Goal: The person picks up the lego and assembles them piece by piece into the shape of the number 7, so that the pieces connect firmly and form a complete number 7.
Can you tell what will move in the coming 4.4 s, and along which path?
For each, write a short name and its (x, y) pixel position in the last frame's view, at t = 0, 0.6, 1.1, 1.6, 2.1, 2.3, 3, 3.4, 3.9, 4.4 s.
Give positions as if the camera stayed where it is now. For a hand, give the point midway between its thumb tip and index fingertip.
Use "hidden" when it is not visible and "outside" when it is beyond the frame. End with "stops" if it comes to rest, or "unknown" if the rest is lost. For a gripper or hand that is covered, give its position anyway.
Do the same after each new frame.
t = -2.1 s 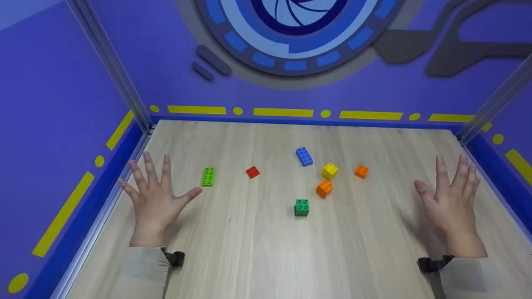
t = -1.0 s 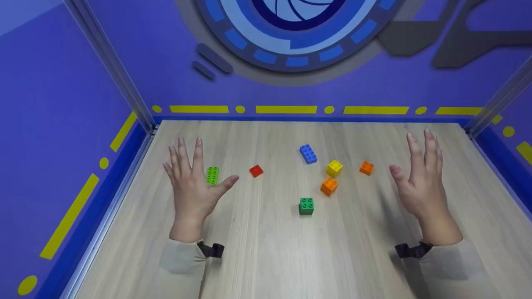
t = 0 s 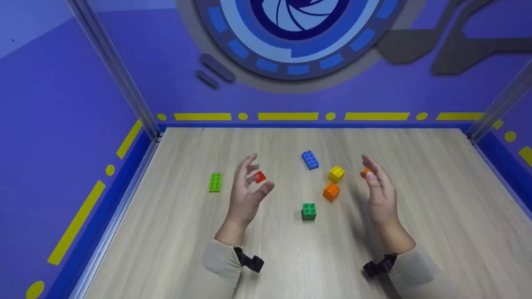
tall orange square brick: (332, 192) (332, 192) (331, 192) (331, 192) (328, 191) (329, 190) (325, 194) (320, 199) (314, 205) (313, 208)
left hand: (268, 170) (301, 196) (309, 207) (310, 211) (308, 210) (308, 210) (309, 212) stops
right hand: (369, 168) (343, 184) (339, 190) (337, 192) (336, 192) (336, 191) (332, 196) (327, 200) (321, 206) (319, 207)

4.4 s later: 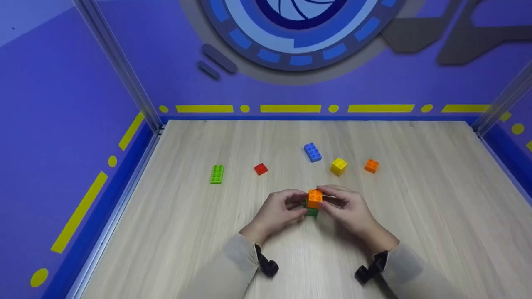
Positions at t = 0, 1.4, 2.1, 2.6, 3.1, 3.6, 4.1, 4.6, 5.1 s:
right hand: (321, 199) (319, 200) (319, 200) (342, 171) (348, 158) (347, 164) (345, 168) (344, 167) (335, 169)

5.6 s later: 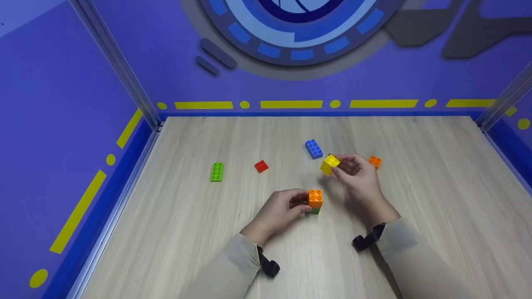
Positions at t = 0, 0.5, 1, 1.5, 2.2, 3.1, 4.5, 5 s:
yellow square brick: (329, 164) (323, 172) (318, 184) (317, 190) stops
left hand: (315, 204) (315, 204) (316, 204) (316, 204) (316, 204) (316, 204) (275, 175) (221, 168)
right hand: (337, 167) (332, 174) (325, 184) (321, 188) (317, 187) stops

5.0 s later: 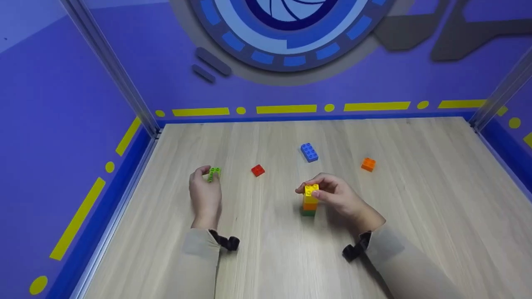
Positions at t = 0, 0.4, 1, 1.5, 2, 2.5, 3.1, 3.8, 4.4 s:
lime green rectangular plate: (214, 174) (214, 176) (216, 176) (222, 172) (248, 159) (272, 157) (287, 171) (304, 186) (304, 187)
left hand: (218, 173) (219, 182) (219, 181) (225, 178) (250, 166) (271, 165) (285, 178) (302, 191) (302, 192)

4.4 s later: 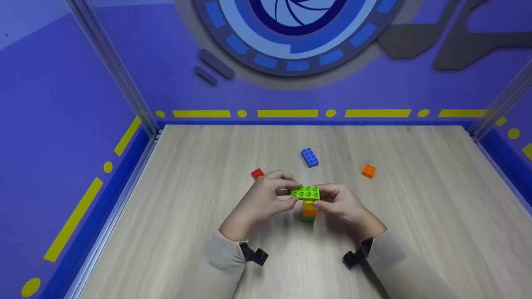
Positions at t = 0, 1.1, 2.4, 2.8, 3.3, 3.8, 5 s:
left hand: (303, 198) (303, 200) (258, 176) (256, 177) (259, 176) (263, 176) (267, 179)

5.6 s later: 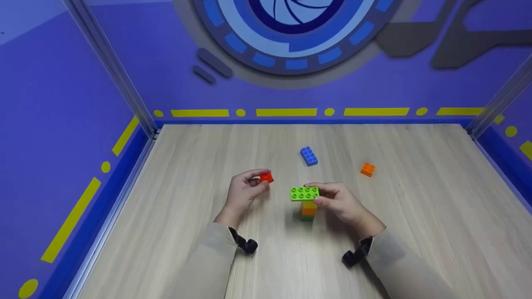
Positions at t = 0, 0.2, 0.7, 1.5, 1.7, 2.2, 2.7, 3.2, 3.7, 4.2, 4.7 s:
small red square brick: (266, 177) (269, 178) (275, 179) (282, 190) (283, 191) stops
left hand: (272, 181) (274, 182) (281, 183) (290, 194) (292, 196) (296, 198) stops
right hand: (310, 196) (309, 197) (311, 196) (311, 196) (311, 196) (311, 196) (311, 195) (311, 196) (315, 171) (314, 160) (314, 162)

